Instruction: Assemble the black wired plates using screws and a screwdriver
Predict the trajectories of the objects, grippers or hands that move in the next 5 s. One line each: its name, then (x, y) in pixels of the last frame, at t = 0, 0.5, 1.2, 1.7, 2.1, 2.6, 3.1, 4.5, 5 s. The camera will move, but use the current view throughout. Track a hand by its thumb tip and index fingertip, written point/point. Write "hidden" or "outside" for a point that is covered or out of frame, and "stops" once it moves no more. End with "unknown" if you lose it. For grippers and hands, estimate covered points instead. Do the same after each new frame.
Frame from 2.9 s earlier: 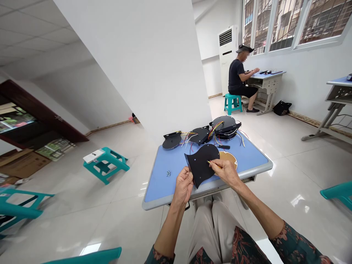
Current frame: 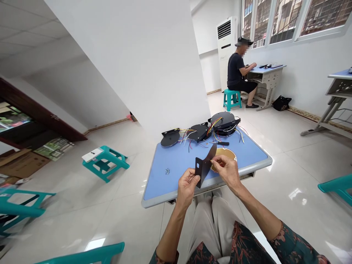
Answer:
black round flanged plate: (205, 165) (201, 163) (215, 165) (218, 167) (218, 159) (216, 153) (219, 155) (214, 161) (211, 161)
tan round board with colored wires: (226, 156) (226, 156) (226, 156) (226, 156) (226, 156) (226, 156) (226, 156) (210, 149) (209, 150)
left hand: (200, 175)/(199, 176) (197, 173)/(197, 174) (207, 185)/(212, 185) (206, 186)/(215, 184) (202, 171)/(209, 170) (207, 163)/(215, 159) (209, 160)/(216, 160) (208, 164)/(211, 162) (194, 158)/(195, 152)
right hand: (211, 160)/(212, 164) (215, 159)/(212, 160) (219, 164)/(217, 171) (221, 166)/(222, 174) (226, 157)/(224, 160) (215, 147)/(215, 149) (218, 130)/(217, 132) (215, 151)/(216, 157) (215, 150)/(215, 153)

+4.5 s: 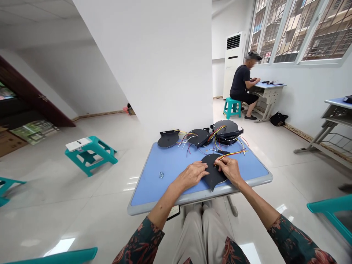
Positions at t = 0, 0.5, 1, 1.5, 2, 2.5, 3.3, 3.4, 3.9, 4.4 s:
tan round board with colored wires: (218, 161) (218, 161) (219, 165) (214, 169) (212, 170) (209, 169) stops
left hand: (207, 173)/(210, 171) (194, 165)/(195, 159) (210, 186)/(201, 164) (198, 180)/(197, 162) (195, 182)/(197, 162) (196, 184)/(197, 166) (196, 187)/(200, 172) (196, 187)/(200, 173) (196, 187)/(200, 172) (197, 185)/(197, 166)
right hand: (216, 160)/(216, 166) (216, 159)/(215, 162) (218, 157)/(217, 159) (222, 156)/(222, 164) (219, 185)/(216, 160) (218, 185)/(216, 161) (219, 187)/(215, 165) stops

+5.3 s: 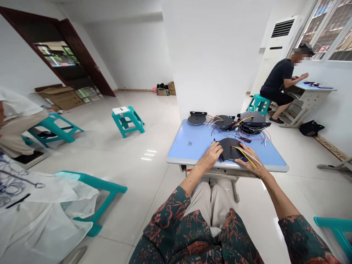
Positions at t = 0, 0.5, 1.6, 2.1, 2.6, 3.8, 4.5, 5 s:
black round flanged plate: (229, 149) (227, 150) (227, 150) (227, 149) (227, 149) (233, 147) (237, 148) (236, 150)
left hand: (219, 153)/(223, 151) (219, 156)/(222, 157) (219, 156)/(222, 156) (219, 157)/(222, 156) (219, 157)/(223, 155) (226, 144)/(227, 146) (230, 151)/(231, 154) (229, 156)/(231, 160)
right hand: (235, 160)/(235, 147) (234, 164)/(234, 148) (234, 165)/(234, 148) (234, 163)/(234, 147) (234, 164)/(234, 147) (239, 154)/(237, 145) (239, 154)/(238, 156) (239, 160)/(239, 161)

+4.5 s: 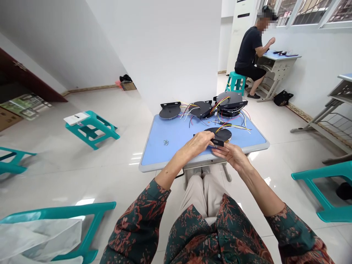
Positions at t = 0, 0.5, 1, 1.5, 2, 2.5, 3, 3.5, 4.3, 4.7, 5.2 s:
black round flanged plate: (218, 136) (217, 138) (216, 156) (215, 158) stops
tan round board with colored wires: (220, 132) (220, 135) (218, 154) (218, 157) (218, 157) (218, 158) (218, 158) (218, 159) stops
left hand: (210, 141)/(213, 143) (210, 146)/(213, 150) (213, 180)/(213, 166) (210, 170)/(208, 165) (211, 170)/(210, 164) (210, 171)/(210, 164) (208, 171)/(210, 165) (209, 172)/(209, 165) (212, 173)/(210, 164) (214, 174)/(210, 164) (215, 177)/(209, 164)
right hand: (220, 142)/(220, 144) (221, 148)/(222, 149) (221, 169)/(219, 166) (219, 171)/(218, 171) (219, 175)/(220, 178) (220, 173)/(217, 177) (218, 173)/(217, 178) (217, 173)/(218, 180) (220, 169)/(219, 167) (220, 172)/(219, 165) (219, 172)/(220, 169)

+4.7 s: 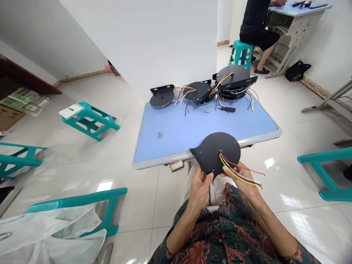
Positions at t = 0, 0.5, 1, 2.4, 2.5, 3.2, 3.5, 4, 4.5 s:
black round flanged plate: (217, 153) (217, 154) (216, 153) (215, 157) (216, 160) (215, 177) (209, 178) (204, 175) (204, 173)
tan round board with colored wires: (221, 155) (221, 155) (221, 155) (220, 157) (221, 160) (218, 173) (211, 174) (206, 173) (206, 170)
left hand: (216, 171)/(211, 158) (216, 174)/(210, 158) (217, 174)/(210, 159) (187, 156)/(202, 155) (187, 153)/(201, 156) (212, 184)/(211, 173) (206, 187)/(205, 175) (200, 185)/(201, 172) (203, 183)/(200, 169)
right hand: (222, 169)/(222, 158) (221, 169)/(223, 163) (222, 167)/(222, 164) (224, 169)/(224, 165) (226, 170)/(227, 168) (228, 184)/(225, 177) (221, 184)/(223, 180) (214, 178)/(216, 175) (216, 173)/(215, 166)

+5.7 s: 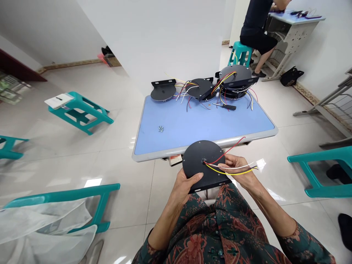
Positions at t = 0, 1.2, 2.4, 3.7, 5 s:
black round flanged plate: (205, 166) (193, 165) (191, 166) (190, 164) (140, 184)
tan round board with colored wires: (206, 163) (194, 162) (192, 163) (191, 162) (139, 180)
left hand: (205, 173)/(199, 162) (193, 174)/(189, 162) (194, 173)/(189, 162) (192, 172)/(188, 160) (138, 190)/(138, 178)
right hand: (216, 166)/(213, 160) (205, 165)/(203, 157) (203, 166)/(200, 157) (202, 166)/(198, 154) (195, 145)/(197, 150)

